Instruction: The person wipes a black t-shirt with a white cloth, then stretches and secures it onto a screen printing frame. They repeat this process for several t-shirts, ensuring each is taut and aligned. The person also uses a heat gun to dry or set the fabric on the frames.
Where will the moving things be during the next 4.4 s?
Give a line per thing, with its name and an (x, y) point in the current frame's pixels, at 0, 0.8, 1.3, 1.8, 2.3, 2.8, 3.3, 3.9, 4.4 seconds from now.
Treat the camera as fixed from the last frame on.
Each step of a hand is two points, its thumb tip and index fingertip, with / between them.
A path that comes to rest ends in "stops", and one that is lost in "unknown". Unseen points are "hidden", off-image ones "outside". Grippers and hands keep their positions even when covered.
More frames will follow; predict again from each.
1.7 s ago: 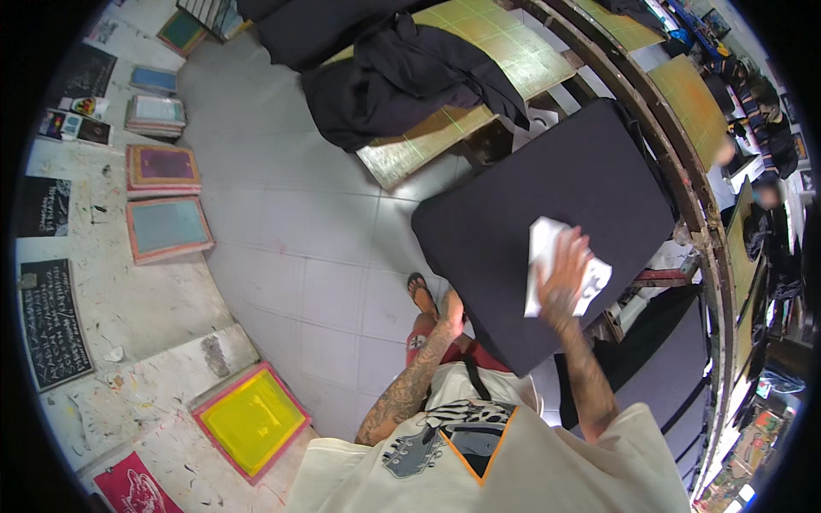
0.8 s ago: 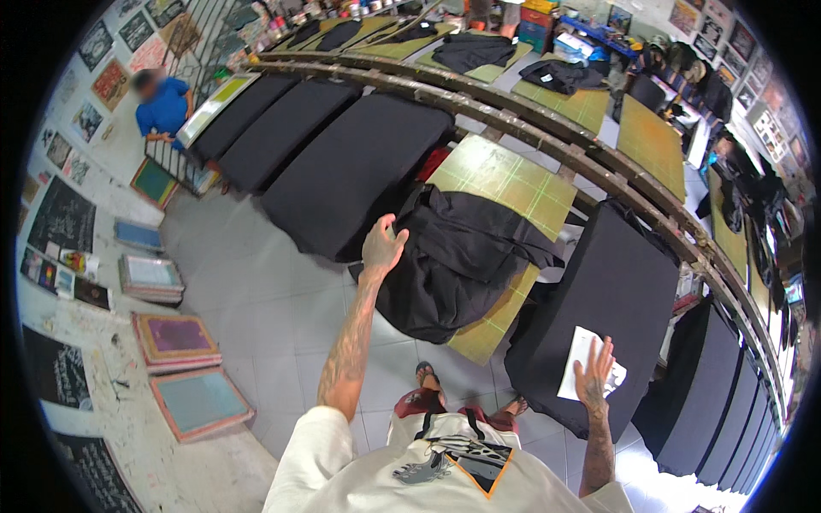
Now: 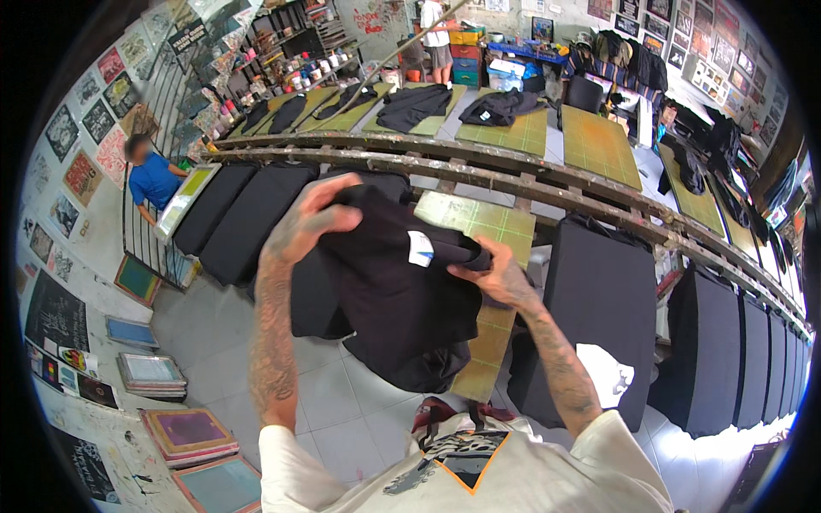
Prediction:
black t-shirt: (404, 289) (453, 60) (419, 280) (449, 300) (449, 304) (417, 253) (375, 387) outside outside
left hand: (365, 211)/(378, 190) (301, 24)/(312, 15) (265, 300)/(281, 296) (416, 267)/(420, 256) (418, 240)/(421, 235) (359, 210)/(352, 203) (274, 275)/(250, 254) (159, 259)/(146, 252) (76, 206)/(95, 180)
right hand: (465, 271)/(471, 243) (596, 12)/(616, 22) (561, 436)/(561, 421) (485, 284)/(489, 285) (506, 251)/(506, 246) (562, 231)/(558, 221) (688, 388)/(689, 351) unknown

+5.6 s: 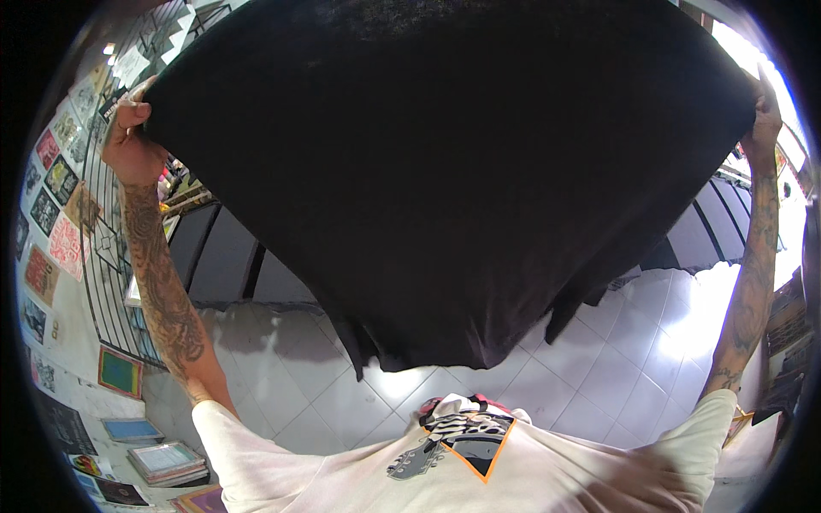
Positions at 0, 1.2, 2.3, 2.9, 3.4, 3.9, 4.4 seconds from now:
black t-shirt: (449, 173) (480, 368) (461, 276) (452, 241) (450, 231) stops
left hand: (133, 115)/(150, 94) (370, 360)/(361, 364) (383, 247)/(385, 259) (387, 188)/(387, 189) (388, 173)/(384, 173) (392, 165)/(390, 167) (388, 160)/(385, 161)

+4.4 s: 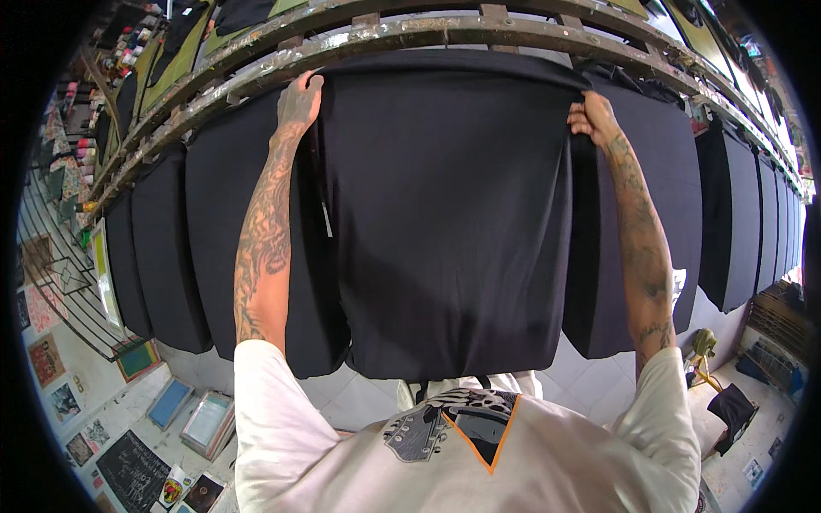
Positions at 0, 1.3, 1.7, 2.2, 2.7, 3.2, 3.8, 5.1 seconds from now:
black t-shirt: (449, 212) (441, 245) (456, 234) (449, 232) (446, 233) (442, 207) (447, 238) (451, 224)
left hand: (316, 84)/(313, 83) (337, 361)/(344, 358) (320, 313)/(306, 312) (327, 156)/(330, 131) (328, 144)/(324, 134) (322, 45)/(317, 41) (334, 99)/(322, 86) (337, 339)/(346, 324)
right hand: (574, 89)/(564, 104) (460, 156)/(454, 124) (529, 96)/(519, 66) (534, 79)/(532, 66) (528, 83)/(530, 72) (549, 49)/(551, 40) (563, 115)/(564, 93) (560, 317)/(546, 310)

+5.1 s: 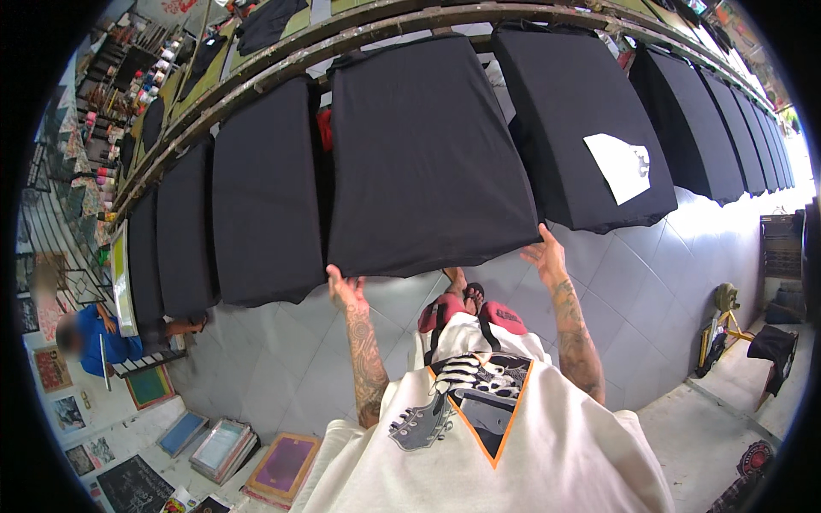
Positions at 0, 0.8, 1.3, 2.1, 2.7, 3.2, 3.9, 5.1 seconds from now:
black t-shirt: (426, 160) (424, 154) (433, 161) (419, 144) (424, 152) (427, 171) (425, 148) (427, 171)
left hand: (331, 264)/(342, 261) (329, 217)/(328, 223) (339, 73)/(330, 88) (320, 60)/(315, 72) (321, 101)/(330, 110) (338, 133)/(346, 136) (326, 73)/(323, 80) (421, 272)/(429, 277)
right hand: (542, 225)/(531, 230) (544, 216)/(547, 243) (474, 50)/(484, 62) (471, 30)/(482, 37) (495, 48)/(492, 60) (509, 80)/(509, 86) (480, 34)/(486, 42) (487, 256)/(484, 258)

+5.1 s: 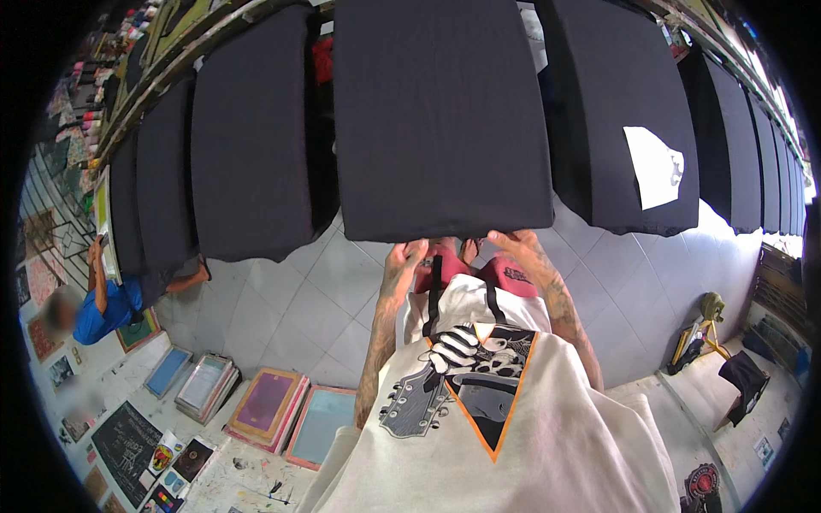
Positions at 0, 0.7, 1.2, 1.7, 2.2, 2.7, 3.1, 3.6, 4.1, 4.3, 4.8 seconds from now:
black t-shirt: (440, 122) (445, 120) (444, 109) (444, 109) (449, 110) (446, 110) (442, 110) (442, 106) (449, 103) (454, 107) (445, 110)
left hand: (419, 238)/(427, 243) (429, 244)/(440, 256) (411, 231)/(409, 237) (407, 239)/(408, 252) (339, 201)/(365, 197) (315, 198)/(328, 189) (321, 200)/(333, 190) (328, 203)/(334, 191) (333, 206)/(336, 196) (327, 206)/(337, 195) (329, 185)/(346, 183)
right hand: (495, 235)/(491, 233) (506, 237)/(514, 244) (499, 233)/(503, 232) (502, 239)/(507, 244) (561, 196)/(531, 193) (580, 192)/(565, 179) (584, 193)/(566, 179) (585, 190)/(569, 181) (575, 190)/(559, 183) stops

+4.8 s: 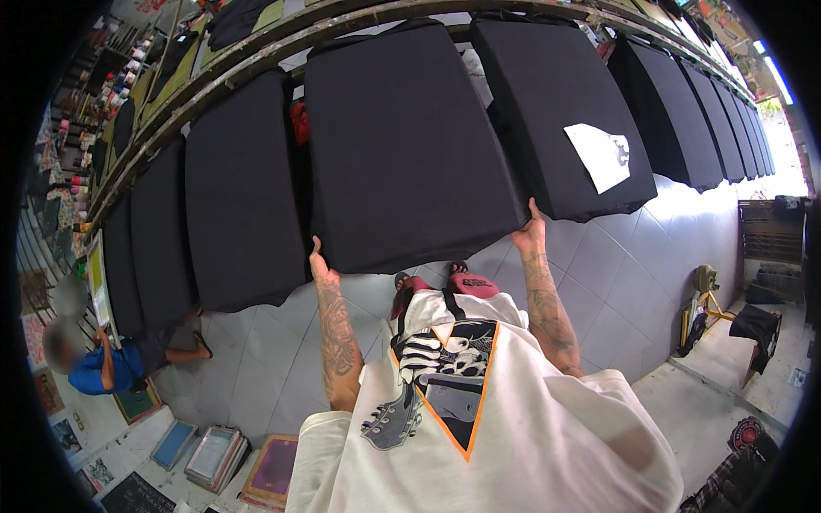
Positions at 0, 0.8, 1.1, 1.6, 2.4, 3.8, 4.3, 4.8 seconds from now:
black t-shirt: (404, 151) (402, 152) (405, 149) (403, 147) (403, 141) (398, 132) stops
left hand: (313, 235)/(328, 233) (311, 248)/(326, 242) (352, 265)/(369, 260) (390, 269)/(394, 278) (387, 273)/(384, 267) (307, 71)/(304, 81) (303, 70)/(299, 79) (305, 124)/(323, 131)
right hand: (532, 197)/(520, 194) (540, 201)/(528, 197) (524, 229)/(510, 220) (474, 243)/(476, 246) (476, 244)/(476, 238) (451, 36)/(459, 43) (451, 36)/(458, 41) (471, 74)/(463, 84)

